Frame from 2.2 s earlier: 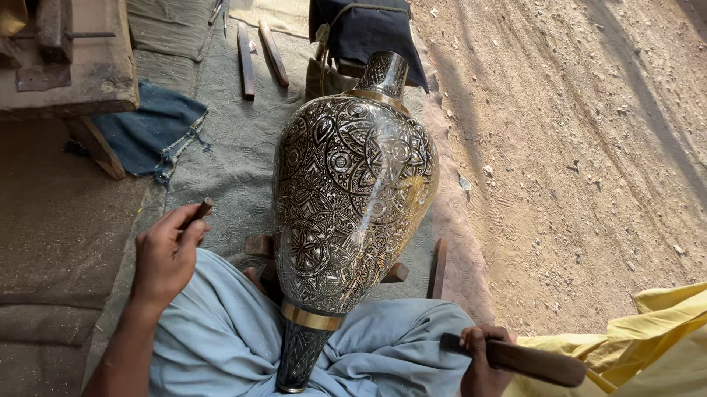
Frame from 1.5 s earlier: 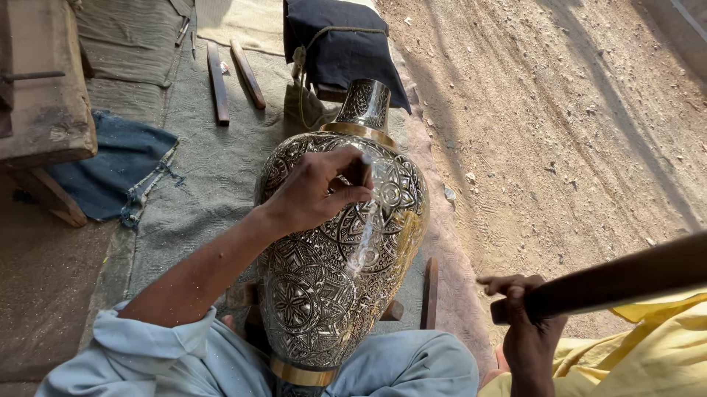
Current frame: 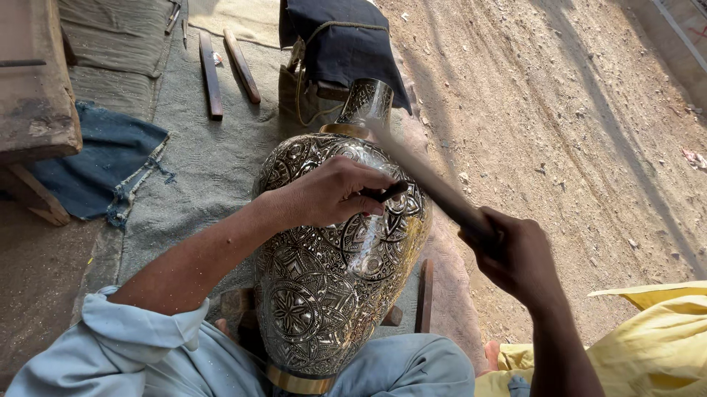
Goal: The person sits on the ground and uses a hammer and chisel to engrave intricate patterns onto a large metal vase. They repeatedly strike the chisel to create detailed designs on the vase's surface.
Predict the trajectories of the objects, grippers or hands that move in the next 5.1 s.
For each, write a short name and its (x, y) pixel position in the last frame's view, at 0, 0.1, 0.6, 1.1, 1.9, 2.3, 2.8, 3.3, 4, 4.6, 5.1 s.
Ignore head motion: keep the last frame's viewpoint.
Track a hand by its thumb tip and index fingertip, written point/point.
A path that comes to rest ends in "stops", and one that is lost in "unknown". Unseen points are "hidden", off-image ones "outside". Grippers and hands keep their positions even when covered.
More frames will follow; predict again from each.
small metal chisel: (391, 192) (386, 189) (383, 192) (380, 194) (372, 200) (370, 200) (362, 202) (357, 199) (355, 206) stops
long wooden mallet stick: (433, 187) (526, 140) (455, 164) (460, 158) (457, 158) (465, 159) (421, 194) (468, 160) (402, 190) (609, 179) (406, 199)
left hand: (385, 212)/(394, 196) (383, 213)/(392, 190) (379, 216)/(389, 191) (378, 220)/(387, 191) (373, 223)/(382, 197) (371, 221)/(380, 198) (368, 216)/(374, 198) (362, 221)/(361, 202) stops
right hand: (463, 239)/(468, 223) (459, 233)/(462, 228) (458, 236)/(463, 233) (455, 231)/(459, 228) (454, 231)/(458, 222) (456, 231)/(457, 223) (476, 234)/(476, 223) (466, 223)/(465, 210) (484, 221)/(472, 212) (540, 241)/(577, 196) (465, 255)/(449, 208)

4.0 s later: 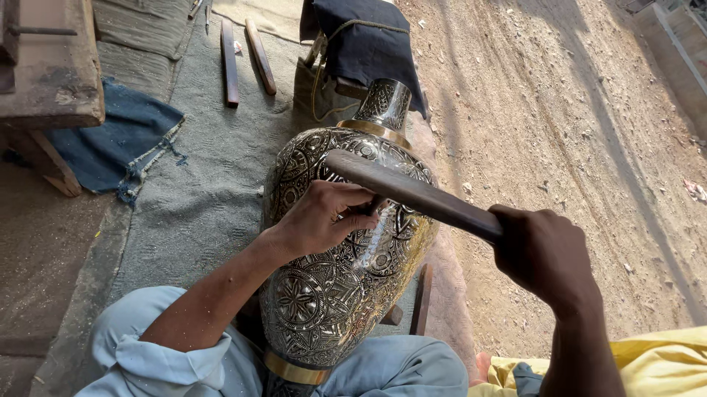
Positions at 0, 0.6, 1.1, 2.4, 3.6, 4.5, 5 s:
small metal chisel: (374, 205) (375, 204) (376, 204) (365, 206) (355, 217) (354, 213) (353, 223)
long wooden mallet stick: (418, 195) (633, 203) (425, 204) (405, 199) (394, 208) (397, 177) (399, 223)
left hand: (378, 220)/(380, 205) (379, 223)/(381, 203) (379, 221)/(380, 202) (371, 220)/(373, 204) (363, 227)/(364, 213) (363, 229)/(361, 216) (364, 232)/(360, 221)
right hand: (495, 234)/(484, 225) (559, 256)/(599, 217) (476, 264)/(467, 217) (479, 258)/(465, 221) (472, 264)/(456, 214) (465, 263)/(458, 202) (482, 281)/(459, 232)

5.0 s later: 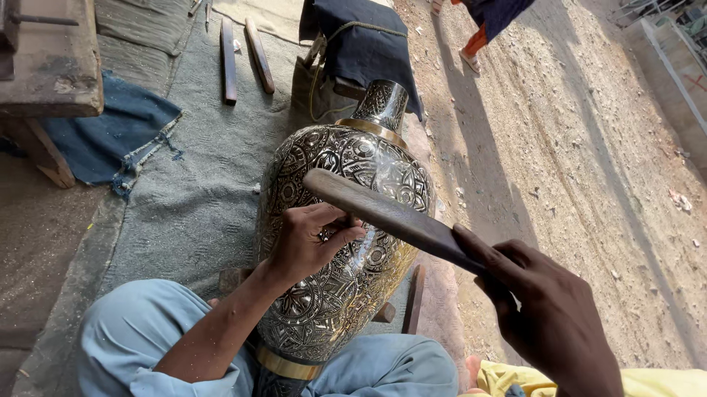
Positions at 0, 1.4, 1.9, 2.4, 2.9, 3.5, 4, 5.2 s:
small metal chisel: (351, 222) (343, 228) (338, 229) hidden hidden hidden hidden (402, 194)
long wooden mallet stick: (398, 222) (384, 223) (358, 209) (349, 220) (366, 232) (354, 244) (390, 261) (446, 238)
left hand: (362, 231)/(358, 219) (356, 237)/(356, 229) (354, 240)/(351, 226) (350, 243)/(349, 235) (348, 247)/(347, 231) (352, 251)/(350, 240) (347, 255)/(345, 248) (393, 212)/(409, 193)
right hand: (478, 280)/(457, 232) (479, 283)/(443, 229) (462, 286)/(439, 231) (456, 287)/(442, 236) (481, 290)/(444, 247) (469, 309)/(456, 260) (490, 317)/(449, 261) (432, 269)/(444, 279)

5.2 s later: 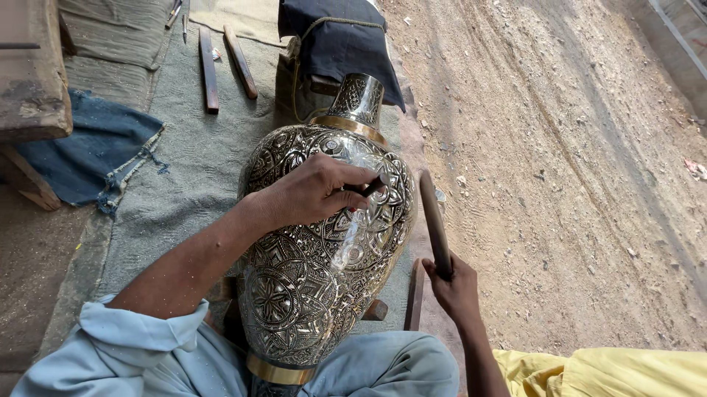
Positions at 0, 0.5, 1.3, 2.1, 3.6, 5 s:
small metal chisel: (374, 185) (370, 185) (371, 184) (365, 189) (348, 194) (397, 218)
long wooden mallet stick: (435, 226) (426, 185) (437, 177) (437, 165) (445, 141) (487, 276)
left hand: (367, 205)/(382, 184) (368, 209)/(375, 187) (365, 207)/(373, 188) (361, 210)/(366, 193) (353, 216)/(350, 207) (389, 236)/(403, 215)
right hand: (424, 258)/(437, 268) (447, 230)/(456, 218) (440, 228)/(446, 215) (436, 214)/(443, 204) (422, 216)/(430, 213) (432, 286)/(440, 289)

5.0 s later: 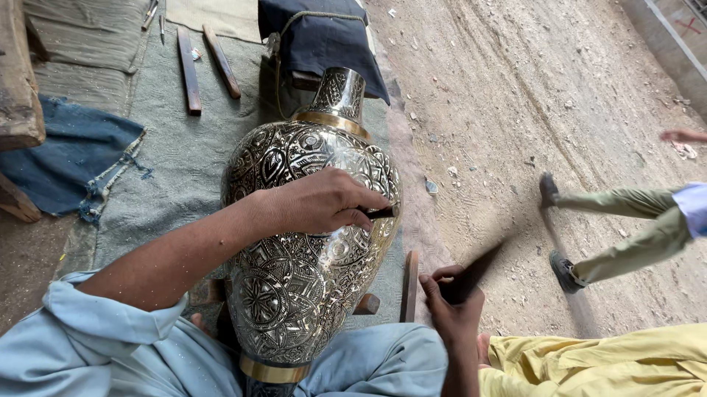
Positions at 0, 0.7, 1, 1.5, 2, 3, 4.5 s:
small metal chisel: (381, 213) (382, 219) (382, 222) (380, 227) (377, 229) (371, 235) (392, 218)
long wooden mallet stick: (478, 268) (500, 264) (428, 248) (516, 286) (433, 255) (441, 258) (453, 237)
left hand: (374, 232)/(388, 210) (367, 238)/(382, 223) (364, 239)/(381, 226) (362, 241)/(387, 227) (363, 243)/(389, 237) (354, 247)/(377, 237) (386, 236)/(398, 219)

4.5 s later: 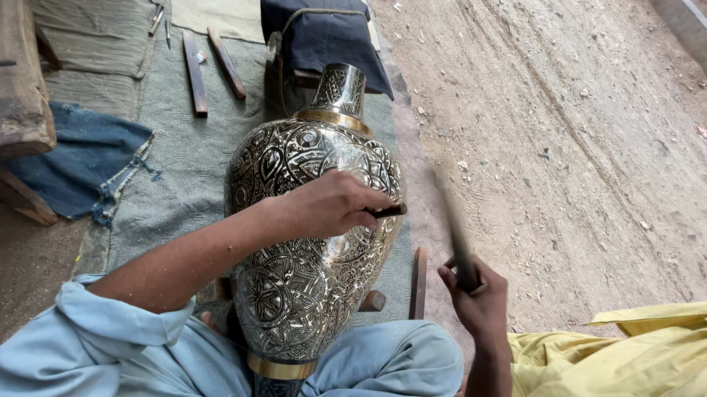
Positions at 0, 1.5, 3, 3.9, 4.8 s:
small metal chisel: (389, 211) (387, 224) (381, 236) (376, 237) (374, 246)
long wooden mallet stick: (455, 229) (437, 245) (418, 263) (484, 280) (423, 274)
left hand: (383, 229)/(395, 212) (368, 242)/(382, 229) (363, 251)/(384, 239) (355, 251)/(384, 239) (352, 253)/(372, 248)
right hand: (438, 270)/(449, 270) (420, 290)/(429, 285) (412, 301)/(422, 303) (411, 294)/(415, 291) (411, 297)/(424, 295)

